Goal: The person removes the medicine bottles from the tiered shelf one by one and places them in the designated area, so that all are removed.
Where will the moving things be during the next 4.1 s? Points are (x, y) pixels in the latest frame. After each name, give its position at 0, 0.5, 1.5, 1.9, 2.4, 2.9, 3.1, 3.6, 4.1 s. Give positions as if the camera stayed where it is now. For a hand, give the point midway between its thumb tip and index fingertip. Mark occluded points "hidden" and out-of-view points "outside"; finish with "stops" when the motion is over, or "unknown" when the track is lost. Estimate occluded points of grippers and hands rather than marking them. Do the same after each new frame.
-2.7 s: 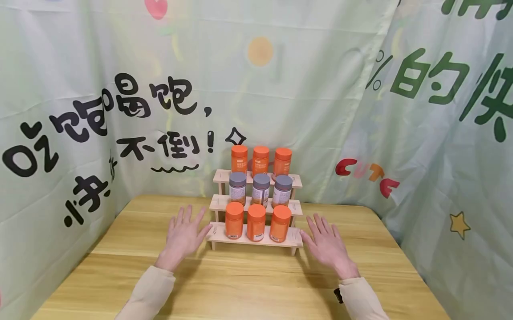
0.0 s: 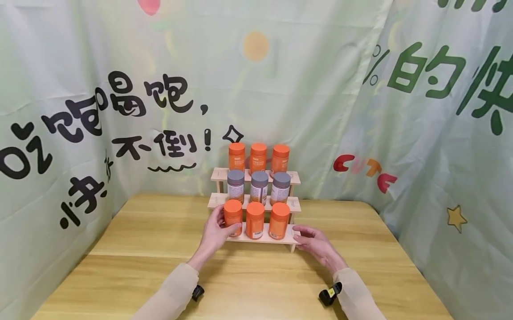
orange medicine bottle: (233, 218) (225, 217) (214, 211) (205, 208) (196, 207) (188, 206) (186, 205) (177, 204) (170, 206)
left hand: (238, 214) (230, 213) (218, 205) (210, 203) (201, 203) (194, 202) (191, 201) (181, 200) (174, 203)

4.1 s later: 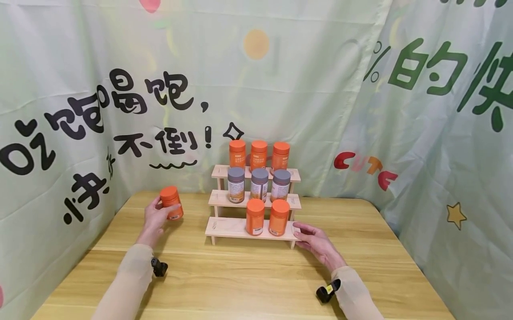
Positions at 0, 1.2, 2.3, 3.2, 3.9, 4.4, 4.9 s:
orange medicine bottle: (172, 203) (153, 208) stops
left hand: (175, 200) (154, 206) (152, 204) (152, 205) (146, 202) (153, 198) (181, 202)

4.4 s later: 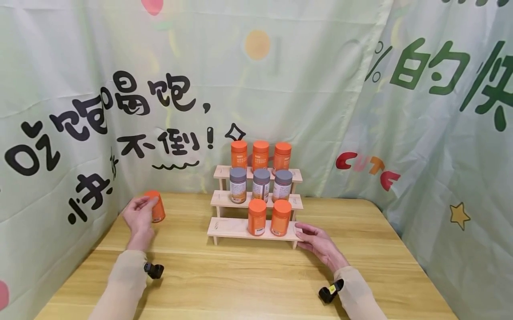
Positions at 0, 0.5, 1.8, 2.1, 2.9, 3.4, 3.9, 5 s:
orange medicine bottle: (256, 218) (256, 218) (256, 218) (256, 218) (256, 218) (257, 218) (256, 218) (235, 214)
left hand: (156, 198) (184, 202) (241, 217) (249, 216) (260, 213) (262, 214) (261, 214) (239, 209)

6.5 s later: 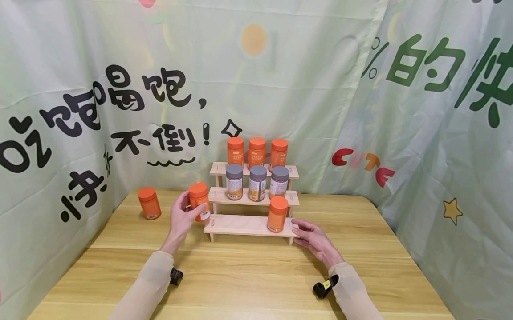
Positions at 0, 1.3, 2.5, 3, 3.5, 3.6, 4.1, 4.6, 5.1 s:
orange medicine bottle: (200, 202) (175, 204) stops
left hand: (203, 197) (176, 201) (173, 201) (168, 200) (188, 197) (195, 197) (223, 206) (245, 212) (261, 212)

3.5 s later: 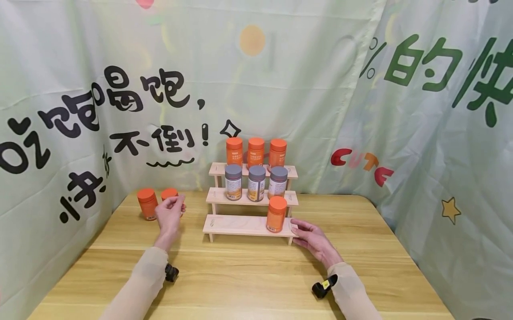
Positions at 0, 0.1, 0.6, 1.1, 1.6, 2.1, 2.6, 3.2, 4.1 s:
orange medicine bottle: (276, 214) (276, 214) (276, 214) (276, 214) (276, 214) (276, 214) (276, 215) (274, 215) (241, 212)
left hand: (187, 197) (194, 198) (222, 206) (243, 212) (260, 212) (271, 210) (280, 205) (282, 206) (245, 204)

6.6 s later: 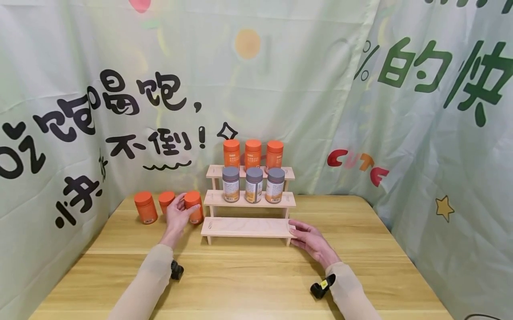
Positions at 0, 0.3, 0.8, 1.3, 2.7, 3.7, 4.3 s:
left hand: (196, 200) (196, 200) (194, 199) (193, 201) (219, 190) (232, 181) (234, 179)

